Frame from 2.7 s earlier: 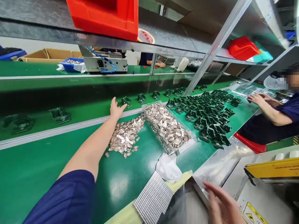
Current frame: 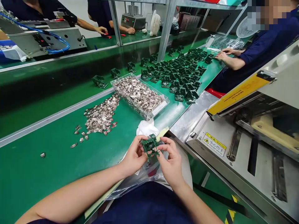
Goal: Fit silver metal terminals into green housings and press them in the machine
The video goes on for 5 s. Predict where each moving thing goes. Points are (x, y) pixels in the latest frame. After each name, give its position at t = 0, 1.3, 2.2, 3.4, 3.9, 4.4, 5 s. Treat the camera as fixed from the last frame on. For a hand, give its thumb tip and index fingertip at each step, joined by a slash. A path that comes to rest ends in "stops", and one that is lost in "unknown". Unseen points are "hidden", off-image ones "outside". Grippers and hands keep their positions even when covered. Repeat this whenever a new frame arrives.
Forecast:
green plastic housing: hidden (288, 158) (288, 158) (288, 158) (288, 158) (288, 158) outside
green plastic housing: (150, 145) (151, 148) (144, 143) (142, 143) (145, 145) (282, 210) outside
left hand: (153, 154)/(147, 141) (150, 151)/(149, 143) (148, 146)/(142, 137) (145, 146)/(144, 136) (145, 148)/(145, 138) (247, 183)/(261, 163) outside
right hand: (158, 149)/(156, 151) (155, 149)/(156, 149) (153, 156)/(152, 159) (148, 146)/(145, 147) (150, 144)/(153, 149) (267, 213)/(292, 192) outside

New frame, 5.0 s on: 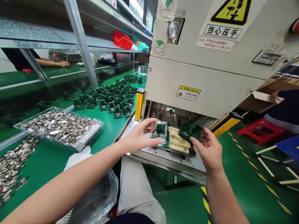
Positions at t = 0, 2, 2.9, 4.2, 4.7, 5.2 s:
green plastic housing: (191, 132) (6, 125) stops
green plastic housing: hidden hidden outside (10, 217) (16, 216) outside
left hand: (162, 142)/(160, 124) outside outside (27, 217)/(18, 204) (21, 217)/(22, 204) (19, 223)/(17, 212)
right hand: (190, 137)/(199, 127) (57, 170)/(58, 166) (3, 186)/(14, 184) (36, 207)/(32, 213) (37, 206)/(35, 208) (30, 214)/(34, 214)

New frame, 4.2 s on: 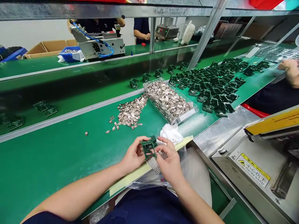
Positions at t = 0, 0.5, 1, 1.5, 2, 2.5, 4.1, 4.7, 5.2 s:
green plastic housing: (149, 148) (150, 150) (150, 154) (169, 157) (168, 144) (167, 142) (201, 164) (286, 217) outside
left hand: (153, 155)/(148, 141) (149, 151)/(149, 143) (150, 154)/(149, 146) (169, 159)/(167, 148) (169, 146)/(164, 136) (168, 145)/(164, 136) (191, 166)/(198, 154) (271, 210)/(282, 196) outside
right hand: (155, 151)/(153, 153) (155, 150)/(154, 151) (154, 154)/(156, 156) (176, 161)/(176, 164) (167, 160)/(163, 169) (163, 166)/(164, 176) (197, 164)/(197, 160) outside unknown

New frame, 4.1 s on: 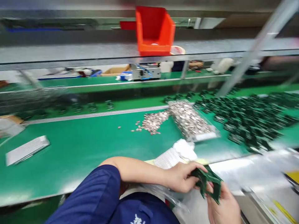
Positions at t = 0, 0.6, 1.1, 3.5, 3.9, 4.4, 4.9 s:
green plastic housing: outside outside hidden (160, 100) stops
green plastic housing: (207, 182) outside hidden hidden hidden hidden hidden
green plastic housing: (109, 105) (109, 105) (109, 105) (109, 105) (109, 105) (113, 100) (117, 102)
left hand: (197, 181)/(207, 172) outside unknown
right hand: (203, 180)/(206, 180) outside unknown

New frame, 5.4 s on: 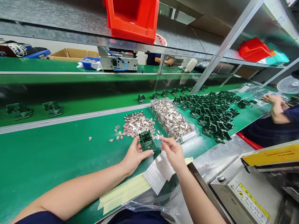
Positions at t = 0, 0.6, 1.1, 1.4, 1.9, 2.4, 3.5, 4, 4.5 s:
green plastic housing: (147, 142) (156, 154) (157, 156) (157, 157) (157, 160) (157, 160) (170, 162) stops
small silver metal terminal: (160, 138) (163, 162) hidden hidden hidden hidden hidden hidden hidden
left hand: (154, 151)/(145, 140) (158, 164)/(154, 146) (156, 163)/(156, 150) (156, 162)/(157, 151) (156, 164)/(156, 153) (159, 161)/(156, 153) (171, 165)/(166, 155) (172, 163)/(167, 154) (169, 165)/(168, 155)
right hand: (162, 142)/(159, 138) (166, 162)/(166, 163) (163, 163)/(159, 163) (160, 160)/(160, 165) (161, 160)/(160, 166) (159, 162)/(160, 166) (169, 180)/(164, 186) (165, 189)/(168, 200) (174, 167)/(170, 166)

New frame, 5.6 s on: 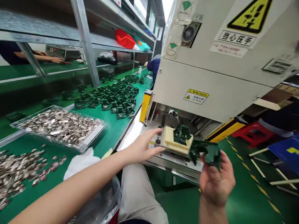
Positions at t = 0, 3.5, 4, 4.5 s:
right hand: (205, 162)/(214, 149) (68, 159)/(64, 159) (63, 160)/(60, 164) (36, 184)/(47, 185)

